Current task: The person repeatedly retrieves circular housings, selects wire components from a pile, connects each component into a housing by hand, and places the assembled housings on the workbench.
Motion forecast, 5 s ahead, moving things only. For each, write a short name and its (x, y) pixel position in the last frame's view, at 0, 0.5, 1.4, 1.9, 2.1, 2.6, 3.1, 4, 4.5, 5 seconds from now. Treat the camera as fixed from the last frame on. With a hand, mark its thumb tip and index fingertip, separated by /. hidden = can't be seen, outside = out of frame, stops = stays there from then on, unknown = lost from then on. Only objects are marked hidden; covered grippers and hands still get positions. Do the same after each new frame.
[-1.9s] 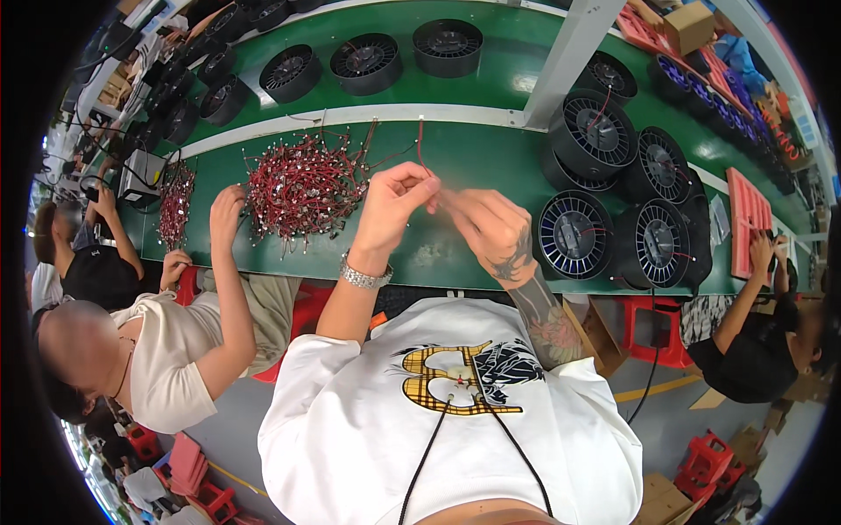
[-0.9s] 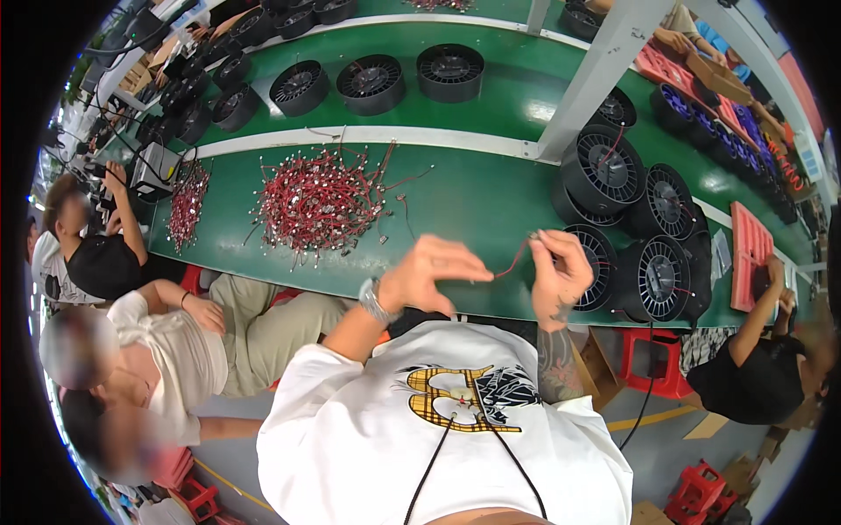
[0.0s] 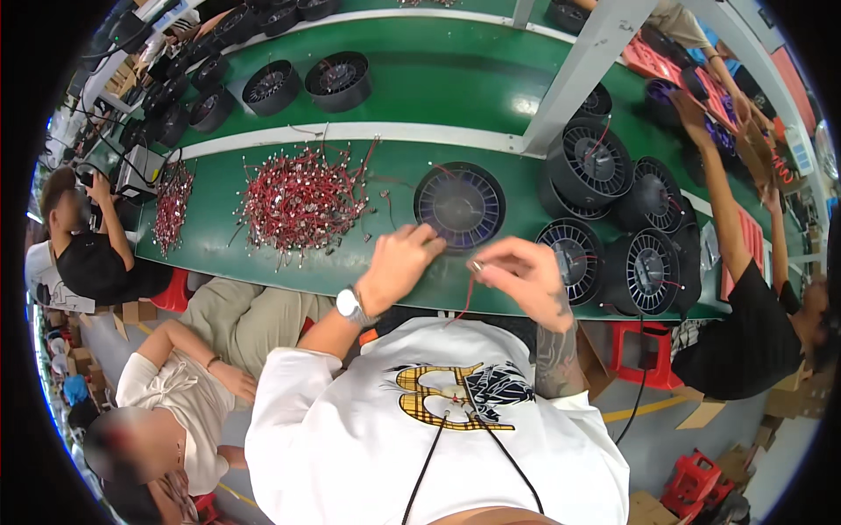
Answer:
black circular housing: (459, 205) (456, 230) (459, 233) (457, 231) (457, 229) (455, 227) (459, 227) (429, 163) (374, 72) (360, 80)
red wire with connector: (469, 291) (435, 225) (460, 197) (462, 191) (462, 190) (463, 187) (460, 188) (438, 119) hidden hidden
red wire with connector: (394, 176) (394, 176) (394, 176) (394, 176) (394, 176) (394, 176) (394, 176) (394, 176) (394, 176) (412, 201)
left hand: (435, 252)/(436, 245) (395, 240)/(416, 230) (427, 223)/(459, 211) (430, 224)/(458, 211) (436, 226)/(455, 214) (438, 225)/(453, 213) (434, 224)/(449, 213) (404, 202)/(399, 183) (377, 90)/(369, 77) (392, 177)/(399, 171)
right hand: (479, 270)/(473, 260) (448, 209)/(446, 201) (466, 197)/(467, 193) (467, 195)/(470, 193) (469, 195)/(472, 193) (474, 183)/(478, 179) (468, 187)/(473, 183) (497, 252)/(504, 220) (491, 285)/(494, 256) (466, 277)/(464, 249)

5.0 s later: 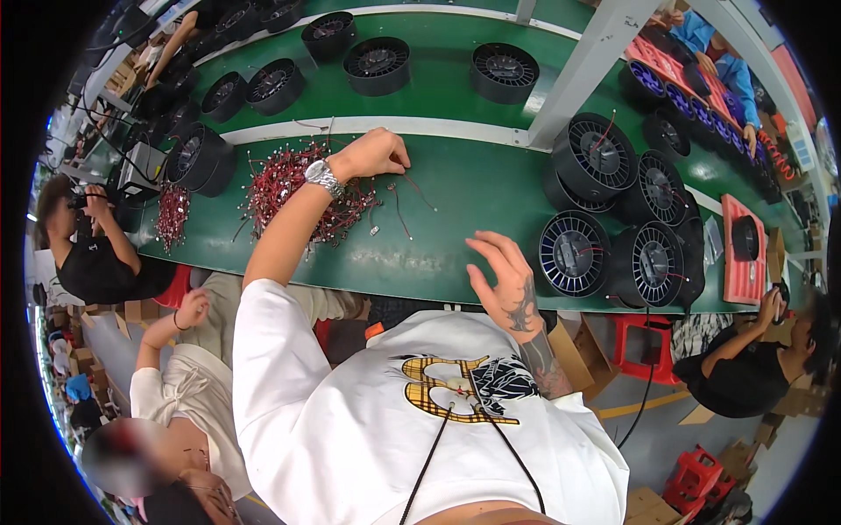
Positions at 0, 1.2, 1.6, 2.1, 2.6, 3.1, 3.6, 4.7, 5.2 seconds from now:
black circular housing: (505, 72) (505, 72) (505, 72) (505, 72) (474, 121) (461, 236) stops
red wire with connector: (420, 192) (471, 241) (468, 249) (476, 281) (486, 290) (442, 229) (452, 210) (464, 199) (465, 196)
left hand: (399, 170)/(406, 164) (449, 244)/(450, 237) (451, 239)/(452, 224) (455, 115)/(460, 89) (445, 147)/(443, 141) (431, 295)/(428, 281) (426, 217)/(447, 209) (434, 226)/(458, 216) (436, 229)/(459, 219)
right hand: (474, 268)/(472, 240) (471, 251)/(470, 247) (464, 265)/(462, 258) (496, 253)/(493, 241) (500, 257)/(498, 244) (451, 217)/(448, 210) (471, 207)/(469, 201) stops

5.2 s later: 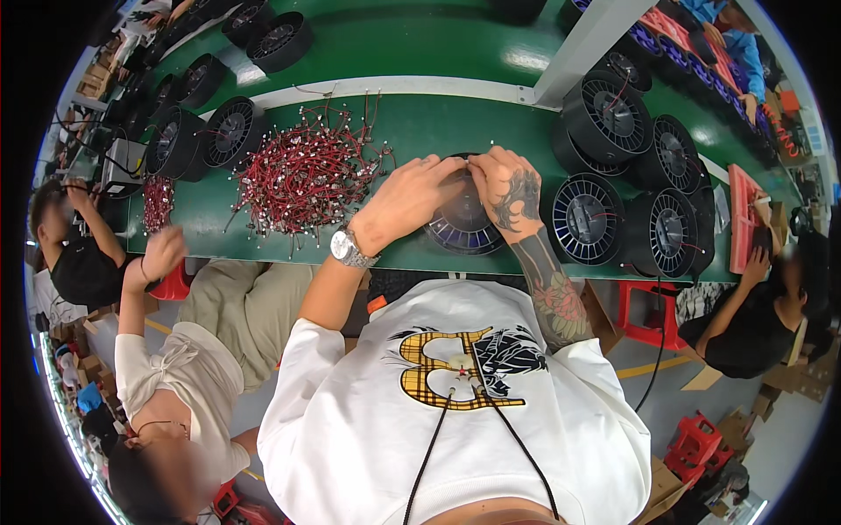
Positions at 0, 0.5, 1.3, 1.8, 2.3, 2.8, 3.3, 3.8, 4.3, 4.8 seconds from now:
black circular housing: (465, 206) (471, 203) (481, 202) (482, 202) (479, 198) (416, 42) (380, 24) stops
red wire with connector: (469, 160) (472, 158) (471, 154) (470, 155) (468, 149) (405, 31) hidden hidden hidden hidden
red wire with connector: (401, 180) (401, 180) (401, 180) (401, 180) (401, 180) (401, 180) (401, 180) (444, 159) (477, 225) (476, 230)
left hand: (436, 195)/(461, 184) (444, 196)/(460, 182) (438, 196)/(464, 181) (437, 198)/(460, 187) (433, 241)/(431, 223) (393, 67)/(376, 51) (393, 114)/(392, 103) (410, 145)/(407, 135) (459, 232)/(461, 216) (475, 208)/(479, 198)
right hand: (473, 167)/(473, 161) (475, 164)/(479, 159) (474, 158)/(479, 149) (474, 161)/(476, 152) (487, 168)/(487, 143) (511, 259)/(509, 223) (500, 281)/(497, 249) (484, 263)/(480, 231) (487, 217)/(479, 201) (472, 254)/(469, 238)

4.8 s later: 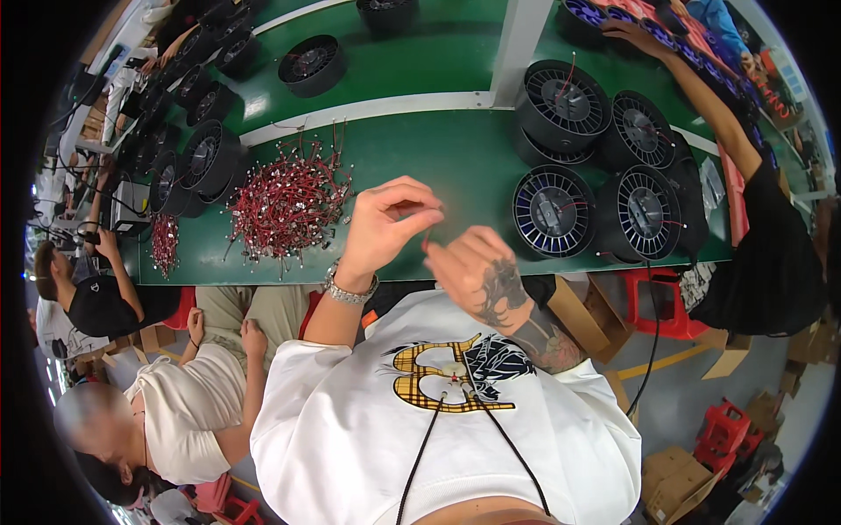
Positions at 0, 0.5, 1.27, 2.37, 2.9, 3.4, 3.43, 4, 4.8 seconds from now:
black circular housing: (553, 210) (553, 210) (504, 230) (468, 234) (461, 237) (463, 237) (463, 237) (467, 233) (434, 215)
red wire with connector: (428, 235) (475, 265) (496, 230) (462, 242) (462, 206) (466, 199) (465, 199) (466, 192) (447, 176)
left hand: (434, 216)/(435, 207) (470, 250)/(475, 231) (468, 271)/(472, 267) (453, 297)/(460, 282) (456, 252)/(463, 223) (463, 252)/(464, 223) (463, 252)/(464, 223) (462, 249)/(463, 225) (412, 251)/(409, 235)
right hand: (437, 261)/(431, 245) (497, 256)/(492, 243) (518, 209)/(518, 196) (489, 205)/(485, 195) (474, 202)/(471, 193) (473, 203)/(473, 194) (473, 203)/(473, 194) (471, 195)/(472, 185) (463, 188)/(467, 159)

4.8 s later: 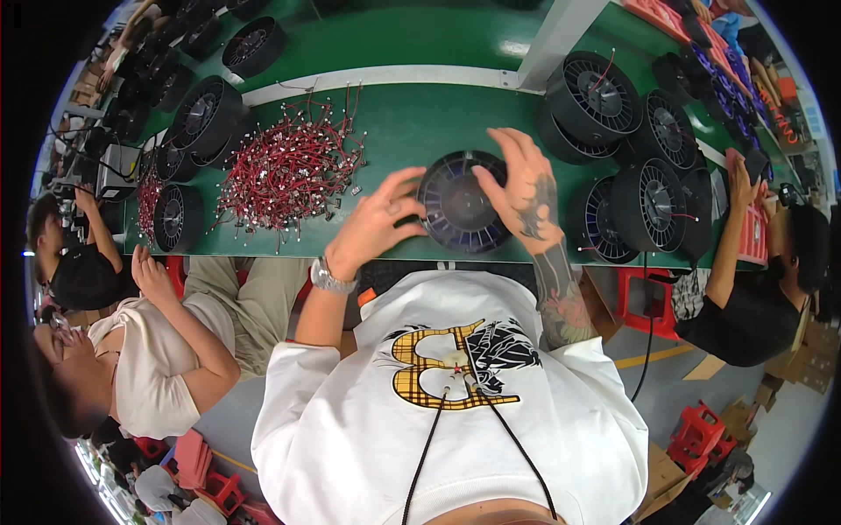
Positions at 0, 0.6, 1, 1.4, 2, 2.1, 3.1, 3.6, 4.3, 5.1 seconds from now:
black circular housing: (467, 201) (386, 25) (374, 24) stops
black circular housing: (649, 205) (649, 205) (649, 205) (649, 205) (649, 205) (649, 205) (655, 207) (522, 189) (455, 216) (458, 216)
red wire with connector: hidden hidden (358, 152) (398, 149) (438, 204) (450, 208) (642, 240) (594, 274) (443, 179) (449, 172)
left hand: (421, 230)/(420, 212) (372, 46)/(364, 37) (350, 194)/(346, 189) (377, 188)/(377, 182) (442, 181)/(443, 176) (451, 182)/(452, 177) (614, 202)/(629, 189) (468, 241)/(474, 221) (437, 237)/(442, 201) (447, 235)/(450, 195)
right hand: (484, 169)/(491, 139) (512, 208)/(525, 173) (503, 221)/(510, 187) (473, 220)/(470, 192) (449, 224)/(448, 215) (461, 231)/(459, 220) (641, 248)/(654, 235) (589, 278)/(598, 256) (453, 177)/(451, 169) (457, 174)/(455, 166)

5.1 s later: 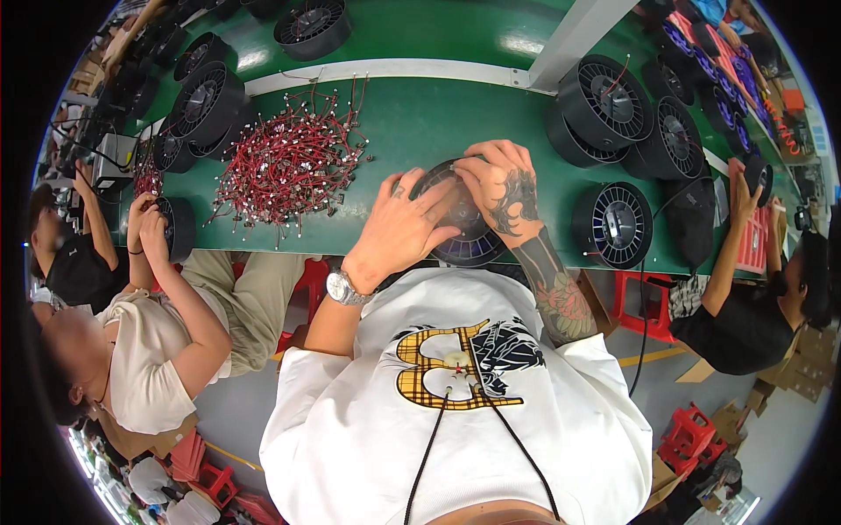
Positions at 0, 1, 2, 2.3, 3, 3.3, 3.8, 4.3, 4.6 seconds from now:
red wire with connector: (453, 169) (457, 167) (457, 160) (457, 162) (457, 161) (459, 160) (459, 161) (460, 163) (455, 112)
left hand: (450, 232)/(453, 192) (455, 228)/(453, 196) (455, 222)/(454, 192) (461, 216)/(457, 180) (454, 207)/(453, 178) (453, 208)/(453, 179) (451, 210)/(450, 191) (435, 225)/(441, 214) (421, 255)/(419, 238)

